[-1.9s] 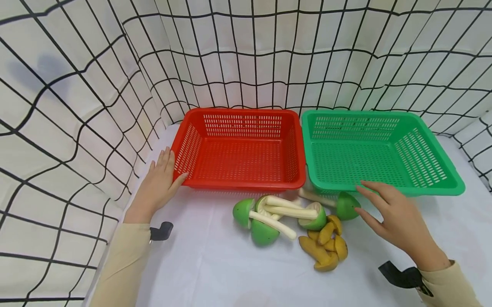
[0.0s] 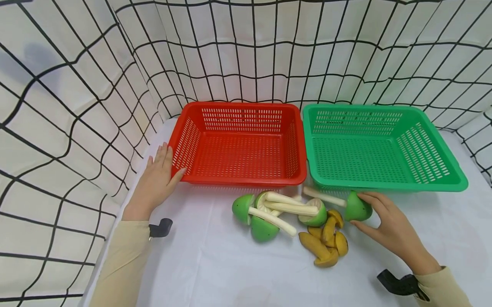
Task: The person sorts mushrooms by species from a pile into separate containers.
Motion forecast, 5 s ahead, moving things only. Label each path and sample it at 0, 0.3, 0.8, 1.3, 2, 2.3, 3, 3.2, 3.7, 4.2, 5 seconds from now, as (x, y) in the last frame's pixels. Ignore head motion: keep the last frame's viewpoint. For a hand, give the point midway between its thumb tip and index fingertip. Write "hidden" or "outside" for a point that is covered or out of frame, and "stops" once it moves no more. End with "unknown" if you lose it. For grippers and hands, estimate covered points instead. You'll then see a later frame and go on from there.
green-capped toy mushroom with white stem: (343, 203) (347, 204) (342, 204) (329, 194) (302, 172) (291, 164) (275, 159) (272, 158) (267, 160) (266, 161) (267, 170)
right hand: (346, 208) (349, 209) (348, 210) (336, 200) (306, 176) (295, 167) (278, 162) (274, 160) (267, 160) (265, 160) (264, 162)

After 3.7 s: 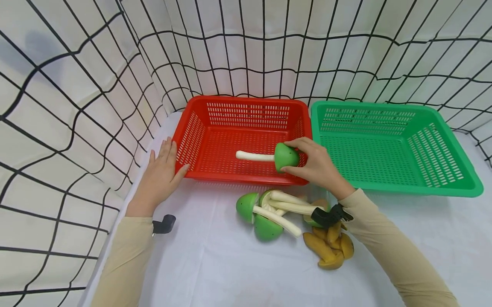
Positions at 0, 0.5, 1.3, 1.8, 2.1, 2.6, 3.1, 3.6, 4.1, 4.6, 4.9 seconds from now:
green-capped toy mushroom with white stem: (273, 158) (272, 159) (273, 169) stops
right hand: (273, 158) (270, 158) (269, 160) (277, 161) (292, 168) (307, 184) (315, 195) (314, 207) (309, 210) (305, 211) (303, 211)

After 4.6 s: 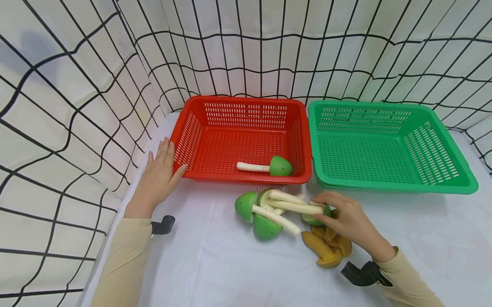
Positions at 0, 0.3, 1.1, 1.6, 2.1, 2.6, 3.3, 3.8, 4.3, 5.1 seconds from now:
right hand: (303, 210) (301, 209) (300, 212) (297, 211) (298, 211) (297, 210) (292, 210) (287, 213) (285, 211) (290, 209)

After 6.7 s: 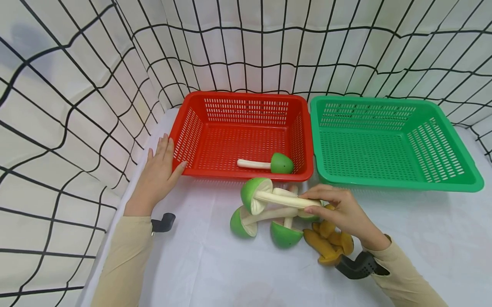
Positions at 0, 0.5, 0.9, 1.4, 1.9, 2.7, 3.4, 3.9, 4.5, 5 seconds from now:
green-capped toy mushroom with white stem: (271, 198) (271, 190) (268, 184) (267, 170) (262, 164) (256, 155) (258, 159) stops
right hand: (294, 205) (292, 198) (290, 190) (286, 176) (281, 168) (268, 156) (266, 157) (267, 155) (277, 155) (291, 163)

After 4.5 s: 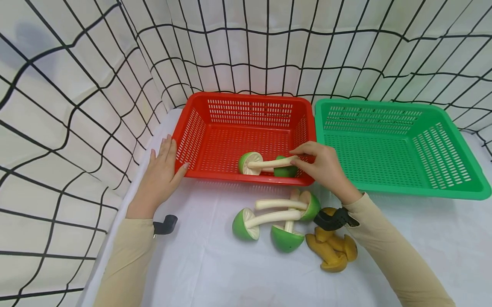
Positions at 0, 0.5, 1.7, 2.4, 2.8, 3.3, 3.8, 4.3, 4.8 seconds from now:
right hand: (281, 158) (295, 167) (316, 204) (310, 208) (305, 207) (302, 207) (300, 206) (301, 206) (304, 205)

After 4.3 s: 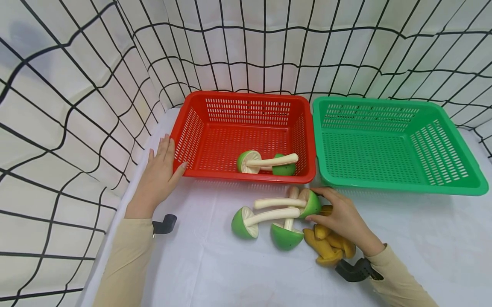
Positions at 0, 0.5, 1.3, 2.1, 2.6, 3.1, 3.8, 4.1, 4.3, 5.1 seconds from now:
green-capped toy mushroom with white stem: (261, 163) (261, 163) (261, 163) (261, 163) (261, 163) (261, 163) (261, 163) (261, 163) (261, 163) (258, 152)
green-capped toy mushroom with white stem: (295, 202) (298, 201) (299, 203) (299, 195) (297, 185) (292, 175) (287, 164) (285, 161) (284, 160) (284, 153)
right hand: (299, 204) (302, 203) (305, 206) (305, 198) (305, 189) (299, 178) (295, 167) (291, 164) (289, 162) (288, 153)

